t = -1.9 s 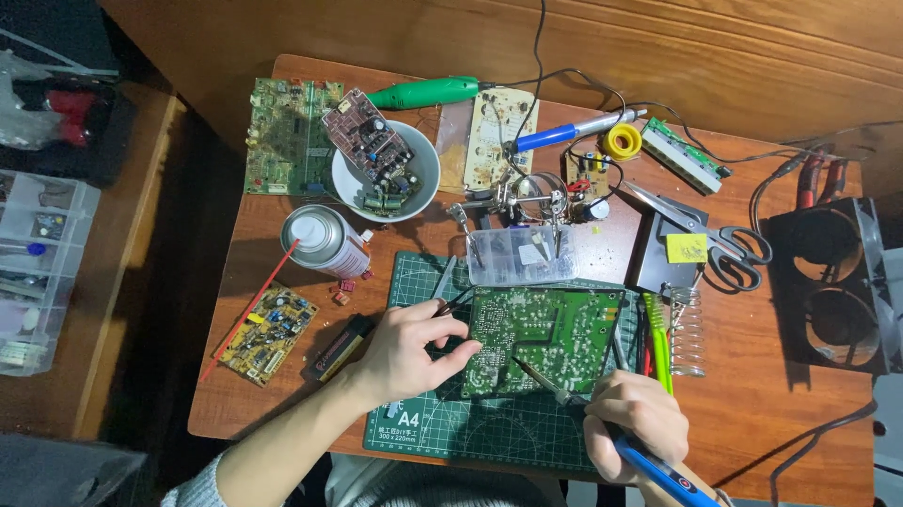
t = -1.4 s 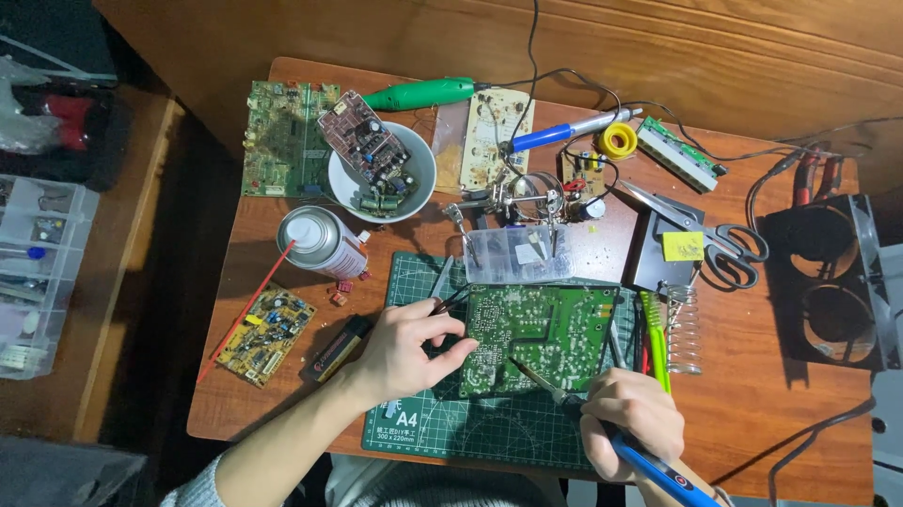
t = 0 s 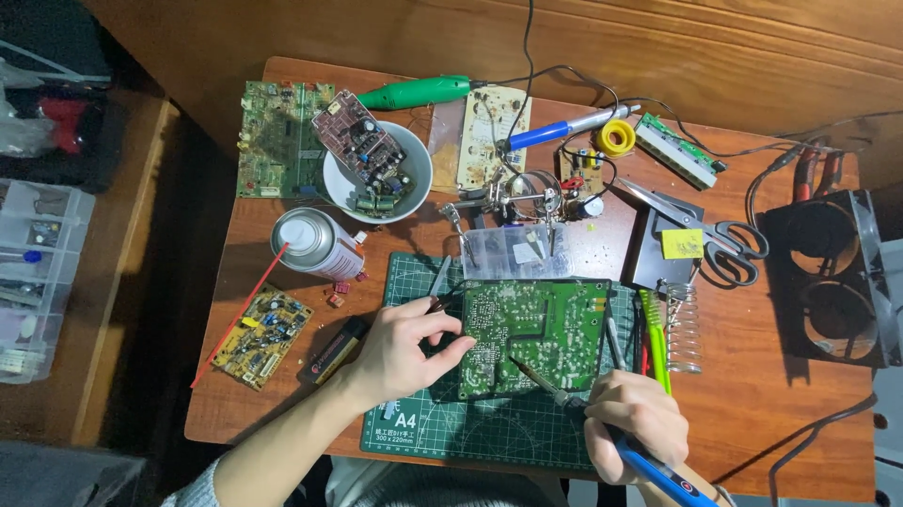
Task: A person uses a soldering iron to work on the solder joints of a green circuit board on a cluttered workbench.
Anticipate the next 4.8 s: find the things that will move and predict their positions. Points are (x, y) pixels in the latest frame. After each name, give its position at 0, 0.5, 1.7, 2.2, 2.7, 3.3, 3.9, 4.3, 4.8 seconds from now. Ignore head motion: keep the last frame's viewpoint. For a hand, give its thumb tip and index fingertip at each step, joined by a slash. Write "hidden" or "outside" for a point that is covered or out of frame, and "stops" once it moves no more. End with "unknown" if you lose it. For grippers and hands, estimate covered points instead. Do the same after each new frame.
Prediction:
right hand: (591, 414)/(587, 418) (583, 410)/(581, 416) (572, 400)/(574, 405) (569, 398)/(570, 403) (570, 397)/(571, 401) (569, 399)/(571, 403) (578, 399)/(578, 405) (588, 408)/(585, 417) (581, 412)/(579, 415)

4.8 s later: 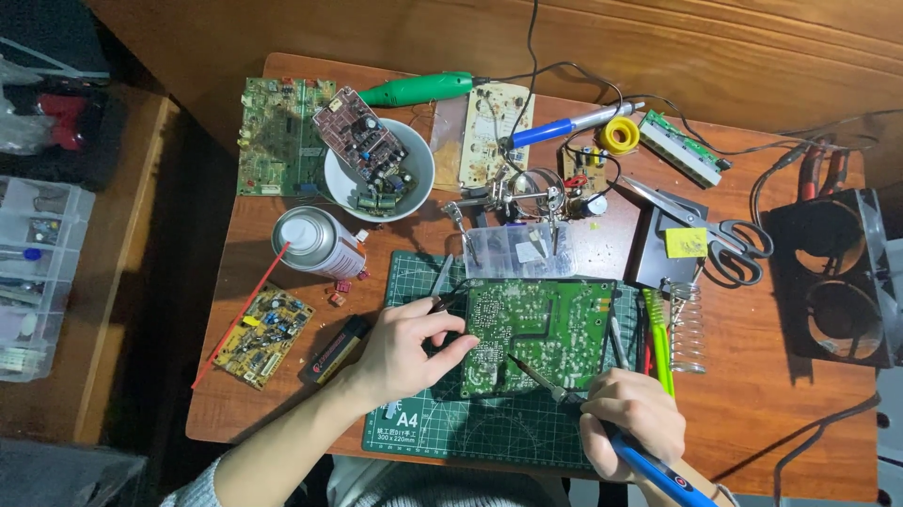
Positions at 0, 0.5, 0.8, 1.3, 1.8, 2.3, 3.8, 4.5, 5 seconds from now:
right hand: (585, 413)/(582, 415) (589, 415)/(586, 422) (595, 424)/(590, 427) (591, 425)/(591, 428) (590, 424)/(586, 428) (591, 425)/(587, 426) (584, 414)/(579, 423) (566, 410)/(568, 418) (563, 413)/(563, 418)

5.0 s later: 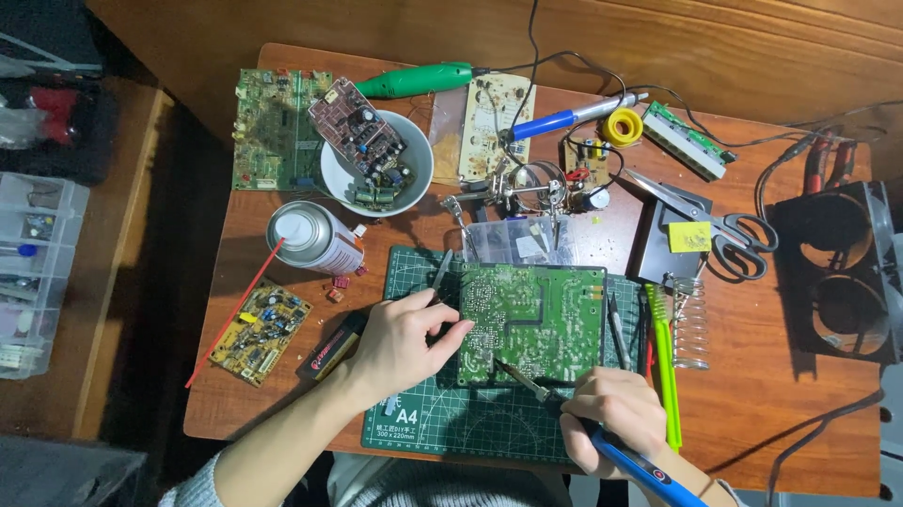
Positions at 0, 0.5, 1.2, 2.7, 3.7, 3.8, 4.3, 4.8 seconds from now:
blue-handled soldering iron: (597, 434) (602, 436) (601, 449) (568, 434) (615, 458) (621, 471) (634, 478) (656, 478)
right hand: (564, 410)/(564, 416) (579, 419)/(575, 424) (579, 440)/(577, 438) (538, 412)/(539, 412) (621, 457)/(617, 454) (631, 470)/(624, 469) (626, 455)/(620, 465) (656, 463)/(644, 466)

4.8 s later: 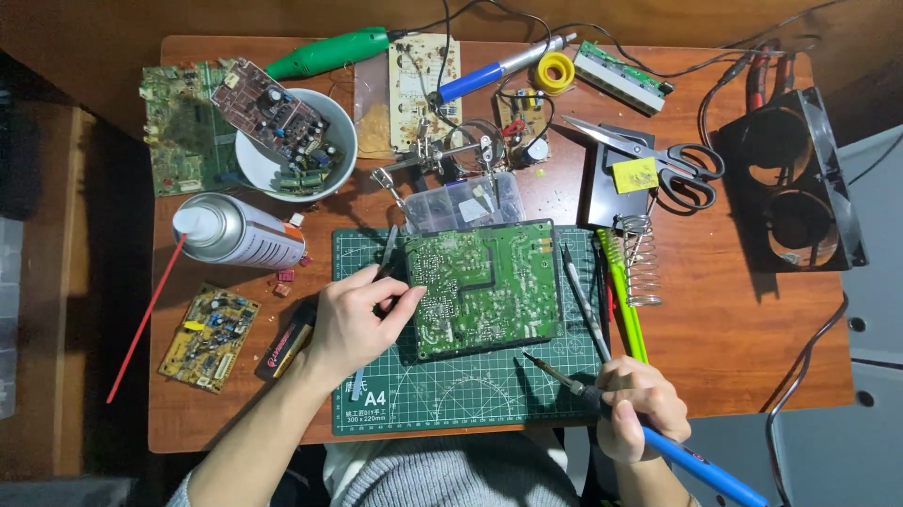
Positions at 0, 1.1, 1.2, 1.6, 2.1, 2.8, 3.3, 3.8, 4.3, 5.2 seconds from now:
blue-handled soldering iron: (621, 415) (592, 426) (591, 425) (585, 422) (588, 422) (586, 420) (587, 418) (588, 418) (592, 418) (583, 415)
right hand: (618, 401)/(610, 407) (578, 410)/(578, 423) (581, 410)/(580, 425) (582, 409)/(582, 422) (583, 409)/(578, 419) (586, 406)/(583, 416) (586, 405)/(581, 413) (586, 403)/(581, 413) (588, 400)/(586, 413) (582, 398)/(574, 408)

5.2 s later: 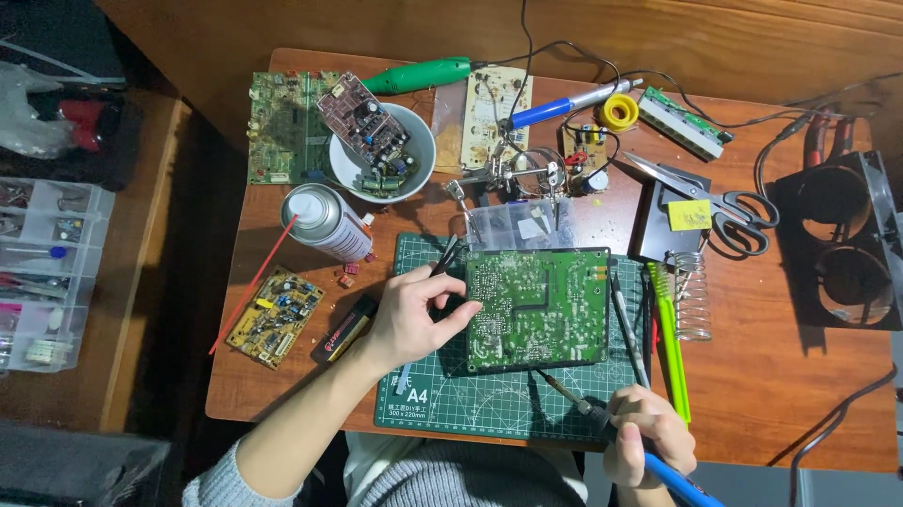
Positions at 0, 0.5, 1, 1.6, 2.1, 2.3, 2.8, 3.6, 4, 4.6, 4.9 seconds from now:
blue-handled soldering iron: (626, 438) (629, 440) (628, 451) (620, 448) (620, 444) (621, 443) (629, 447) (622, 443) (624, 442) (605, 425) (601, 424)
right hand: (627, 421)/(616, 431) (630, 421)/(620, 432) (626, 434)/(616, 443) (615, 431)/(608, 439) (615, 424)/(610, 435) (616, 427)/(611, 435) (630, 430)/(623, 440) (619, 422)/(612, 435) (623, 422)/(615, 434) (613, 409)/(601, 404) (609, 411)/(599, 406)

